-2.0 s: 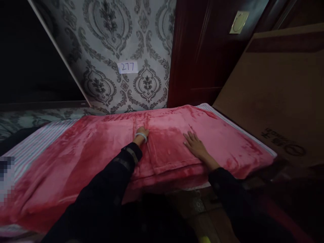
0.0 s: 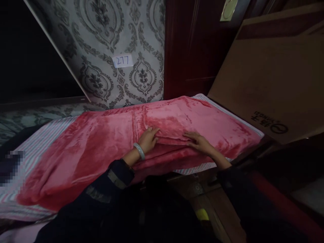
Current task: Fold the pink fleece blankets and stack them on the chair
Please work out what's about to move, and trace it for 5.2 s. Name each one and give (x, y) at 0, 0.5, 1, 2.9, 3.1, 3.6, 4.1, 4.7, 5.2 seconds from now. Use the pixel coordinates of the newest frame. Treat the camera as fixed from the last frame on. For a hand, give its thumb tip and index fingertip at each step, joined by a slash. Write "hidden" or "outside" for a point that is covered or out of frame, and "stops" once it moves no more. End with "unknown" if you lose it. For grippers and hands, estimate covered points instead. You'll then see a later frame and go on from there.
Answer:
left hand: (155, 138)/(160, 130) (155, 135)/(156, 136) (156, 146)/(157, 146) unknown
right hand: (185, 143)/(180, 135) (192, 137)/(188, 133) (196, 141)/(188, 135) (152, 156)/(146, 147) (152, 157)/(146, 148) (160, 124)/(156, 120) (163, 121)/(164, 116) (168, 114)/(168, 111) (167, 112)/(168, 109)

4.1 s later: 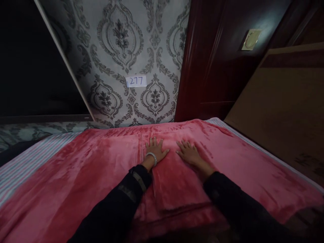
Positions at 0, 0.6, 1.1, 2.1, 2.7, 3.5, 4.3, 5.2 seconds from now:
left hand: (169, 149)/(161, 140) (164, 146)/(156, 138) (166, 147)/(160, 138) (181, 199)/(179, 172) (148, 214)/(142, 190) (147, 209)/(143, 189) (146, 213)/(146, 191) (100, 208)/(101, 189)
right hand: (176, 149)/(177, 141) (181, 140)/(181, 134) (181, 137)/(181, 132) (190, 172)/(188, 160) (162, 195)/(159, 180) (159, 185)/(156, 176) (137, 169)/(138, 157) (120, 198)/(129, 176)

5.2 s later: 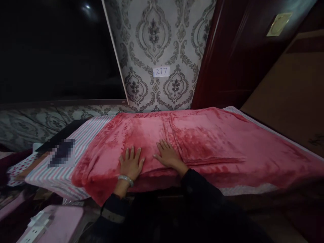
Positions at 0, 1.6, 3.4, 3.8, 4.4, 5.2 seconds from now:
folded pink fleece blanket: (171, 140) (204, 130) (169, 144) (168, 145) (160, 141) (161, 145)
left hand: (142, 159)/(140, 149) (214, 103)/(212, 97) (134, 135)/(135, 136) (148, 148)/(144, 146) (131, 132)/(125, 129) (119, 156)/(115, 156)

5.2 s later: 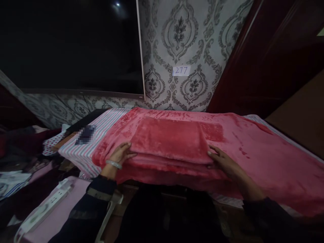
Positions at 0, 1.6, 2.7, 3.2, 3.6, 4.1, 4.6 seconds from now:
left hand: (132, 144)/(129, 143) (148, 110)/(146, 114) (155, 150)/(154, 138) (149, 153)/(150, 142) (139, 156)/(145, 145) (167, 160)/(168, 142) (171, 169)/(174, 153)
right hand: (206, 151)/(205, 145) (197, 122)/(193, 122) (184, 149)/(184, 138) (192, 157)/(191, 146) (205, 165)/(200, 151) (186, 157)/(183, 145) (181, 163)/(175, 153)

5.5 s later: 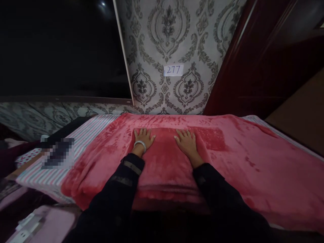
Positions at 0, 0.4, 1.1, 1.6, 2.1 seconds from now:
left hand: (154, 136)/(150, 129) (152, 136)/(149, 129) (176, 176)/(173, 158) (178, 178)/(175, 160) (167, 156)/(171, 149)
right hand: (176, 136)/(178, 130) (186, 143)/(188, 134) (174, 156)/(170, 146) (158, 143)/(157, 134) (159, 143)/(158, 134)

